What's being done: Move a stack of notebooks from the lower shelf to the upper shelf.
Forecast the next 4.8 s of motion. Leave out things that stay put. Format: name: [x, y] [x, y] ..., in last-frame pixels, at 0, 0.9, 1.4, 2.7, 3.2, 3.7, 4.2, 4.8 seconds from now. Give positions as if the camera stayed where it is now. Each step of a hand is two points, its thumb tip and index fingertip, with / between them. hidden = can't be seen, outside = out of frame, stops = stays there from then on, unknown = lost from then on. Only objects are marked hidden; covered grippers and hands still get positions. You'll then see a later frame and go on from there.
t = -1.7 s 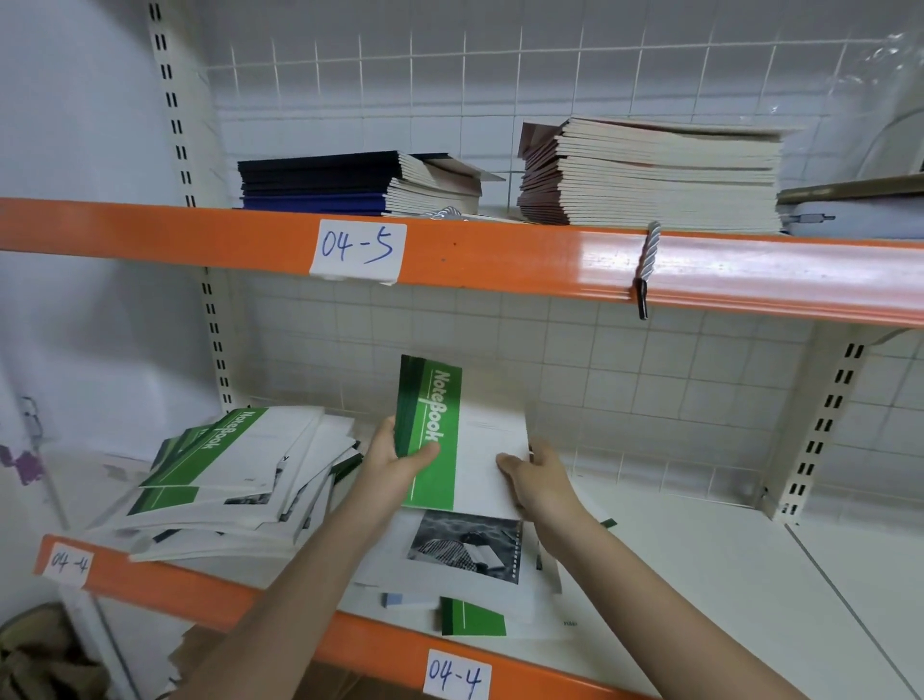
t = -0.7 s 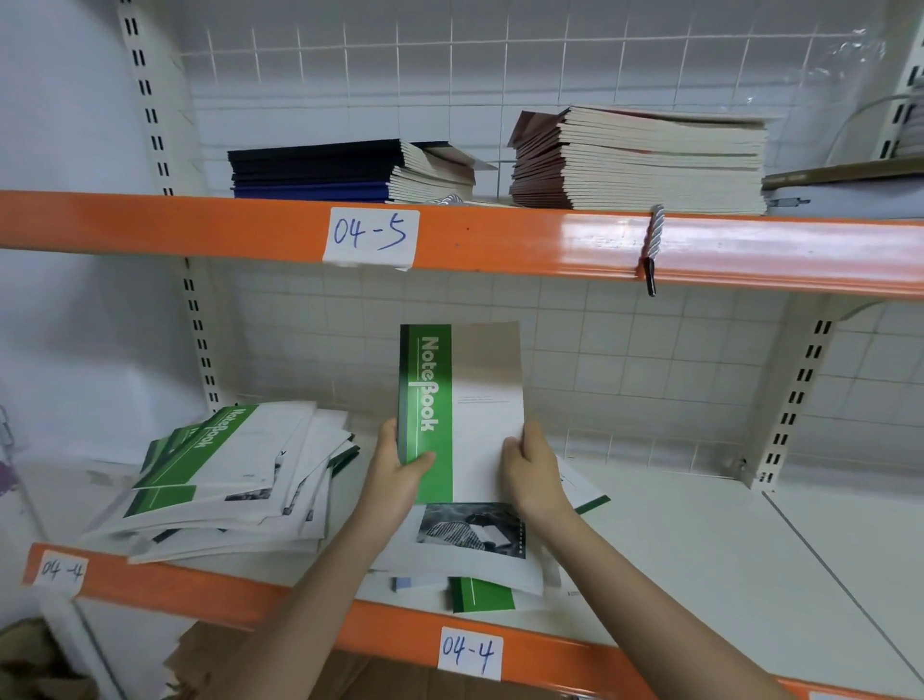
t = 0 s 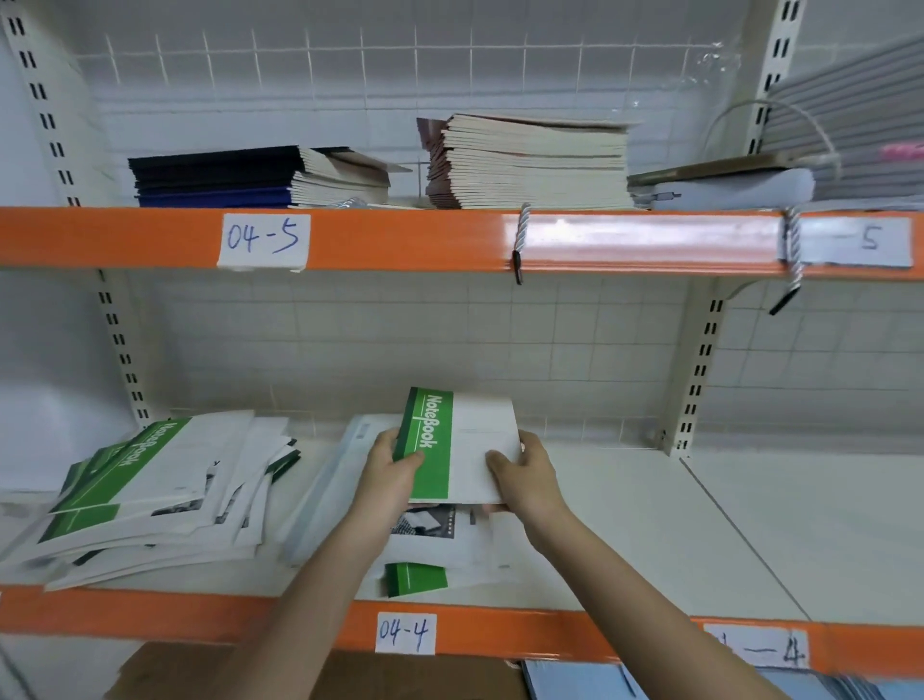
green and white notebook stack: [458, 446] outside outside outside outside outside outside outside
left hand: [419, 452]/[416, 428] [905, 545]/[881, 507] outside outside outside outside outside outside
right hand: [497, 451]/[503, 433] outside outside outside outside outside outside outside

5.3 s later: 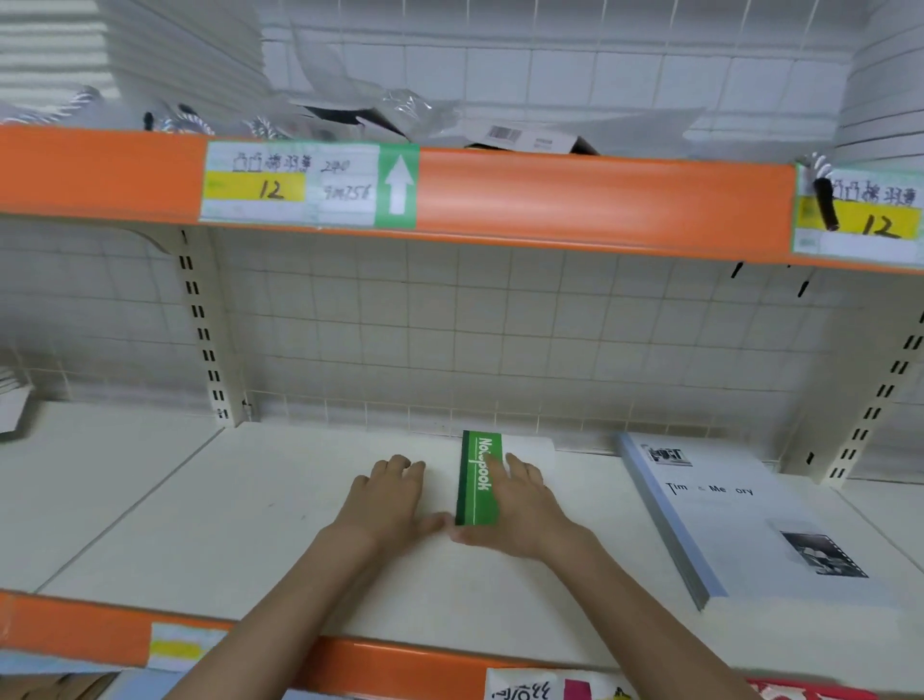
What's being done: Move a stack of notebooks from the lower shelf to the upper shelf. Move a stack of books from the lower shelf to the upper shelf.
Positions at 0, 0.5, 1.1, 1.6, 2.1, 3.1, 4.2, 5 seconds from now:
left hand: [452, 504]/[425, 453] [249, 519]/[227, 461] outside outside outside outside outside outside
right hand: [442, 527]/[484, 445] [248, 536]/[294, 446] outside outside outside outside outside outside

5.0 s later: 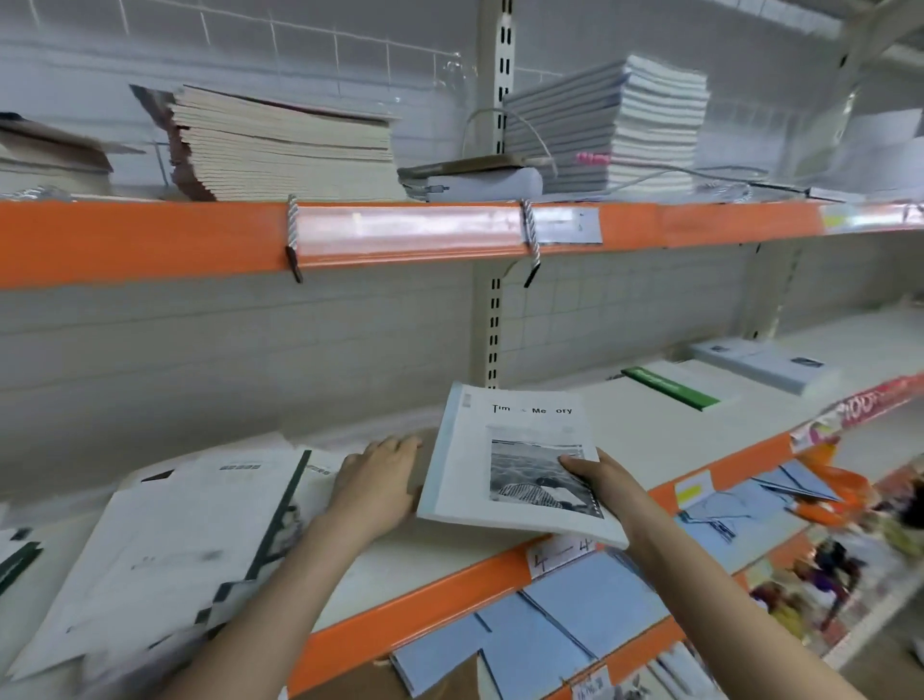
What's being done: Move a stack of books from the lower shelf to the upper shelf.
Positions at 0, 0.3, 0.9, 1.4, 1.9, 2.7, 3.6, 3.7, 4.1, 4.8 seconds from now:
white Time Memory book stack with photo cover: [520, 462] [613, 452] [738, 455] [760, 418] [771, 389] [771, 356] [789, 355] [786, 356] [783, 357] [795, 353]
left hand: [419, 479]/[421, 432] [513, 469]/[519, 432] [664, 446]/[642, 412] [699, 412]/[678, 381] [715, 389]/[695, 365] [736, 364]/[710, 348] [759, 363]/[737, 353] [758, 365]/[736, 354] [754, 363]/[736, 359] [763, 361]/[758, 372]
right hand: [558, 464]/[550, 454] [660, 453]/[655, 440] [788, 455]/[776, 441] [798, 414]/[785, 408] [798, 384]/[787, 377] [785, 348]/[770, 349] [786, 344]/[778, 343] [783, 345]/[775, 345] [783, 344]/[784, 350] [791, 351]/[778, 345]

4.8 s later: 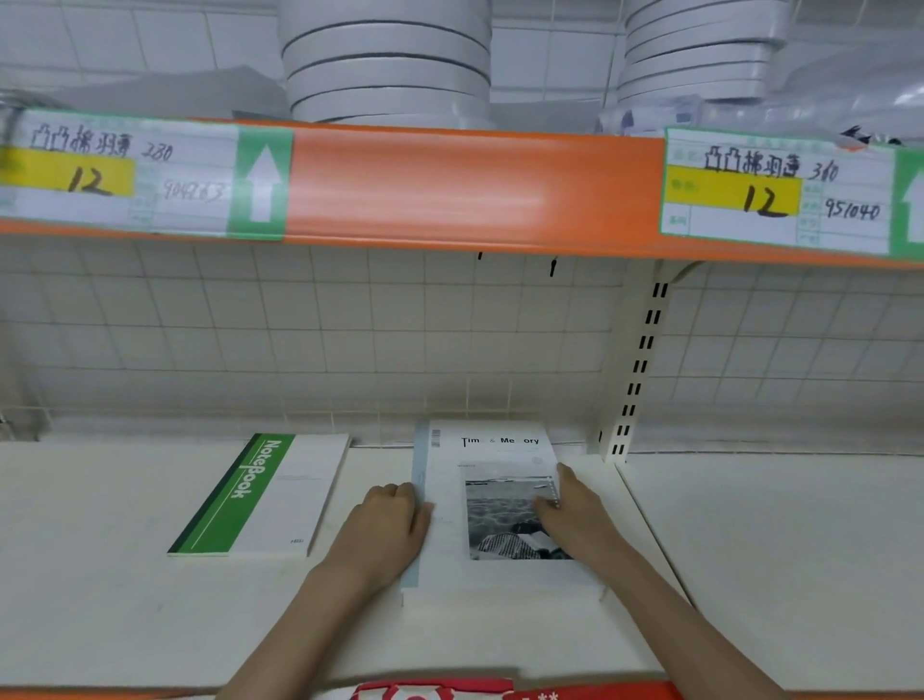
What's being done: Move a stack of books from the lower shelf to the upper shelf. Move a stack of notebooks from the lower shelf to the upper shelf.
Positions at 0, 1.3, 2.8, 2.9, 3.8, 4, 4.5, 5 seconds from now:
left hand: [428, 496]/[410, 513] [224, 534]/[226, 499] outside outside outside outside outside outside
right hand: [538, 493]/[549, 470] [276, 528]/[301, 476] outside outside outside outside outside outside

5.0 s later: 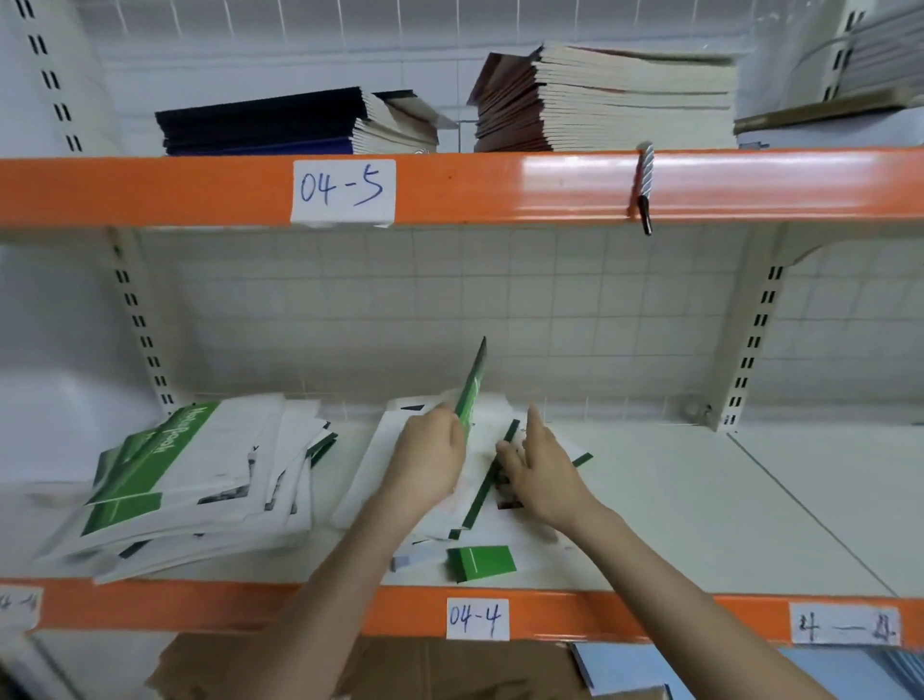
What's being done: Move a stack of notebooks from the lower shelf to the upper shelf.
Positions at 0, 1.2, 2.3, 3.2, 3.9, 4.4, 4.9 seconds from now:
green and white notebook stack: [468, 397] [476, 405] [477, 413] [489, 420] [473, 393] [475, 394] [561, 432]
left hand: [448, 412]/[449, 434] [401, 421]/[404, 405] [415, 450]/[424, 464] [459, 479]/[447, 484] [421, 423]/[391, 387] [428, 434]/[417, 410] [515, 434]/[523, 417]
right hand: [499, 440]/[528, 406] [516, 425]/[508, 410] [506, 437]/[504, 427] [518, 441]/[509, 426] [501, 420]/[510, 386] [514, 445]/[508, 441] [610, 443]/[606, 426]

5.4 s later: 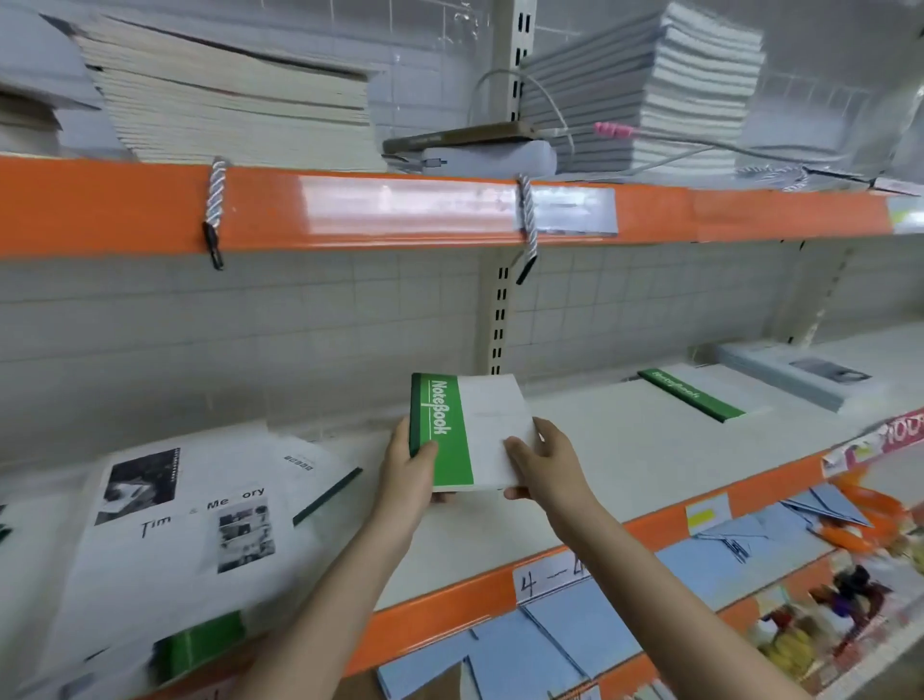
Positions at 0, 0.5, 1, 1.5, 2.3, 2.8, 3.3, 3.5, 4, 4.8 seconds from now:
green and white notebook stack: [471, 432] [631, 428] [723, 423] [729, 381] [729, 361] [733, 362] [721, 376] [719, 380] [711, 388] [727, 384]
left hand: [430, 440]/[431, 412] [593, 435]/[593, 407] [687, 429]/[680, 404] [696, 385]/[698, 370] [707, 363]/[696, 347] [721, 366]/[713, 350] [705, 382]/[685, 367] [707, 380]/[689, 373] [692, 396]/[682, 397] [744, 407]/[709, 380]
right hand: [512, 437]/[515, 424] [668, 434]/[667, 420] [762, 431]/[759, 422] [774, 381]/[764, 378] [763, 360]/[752, 353] [754, 359]/[739, 352] [739, 375]/[726, 361] [733, 379]/[723, 364] [731, 388]/[729, 372] [745, 413]/[723, 371]

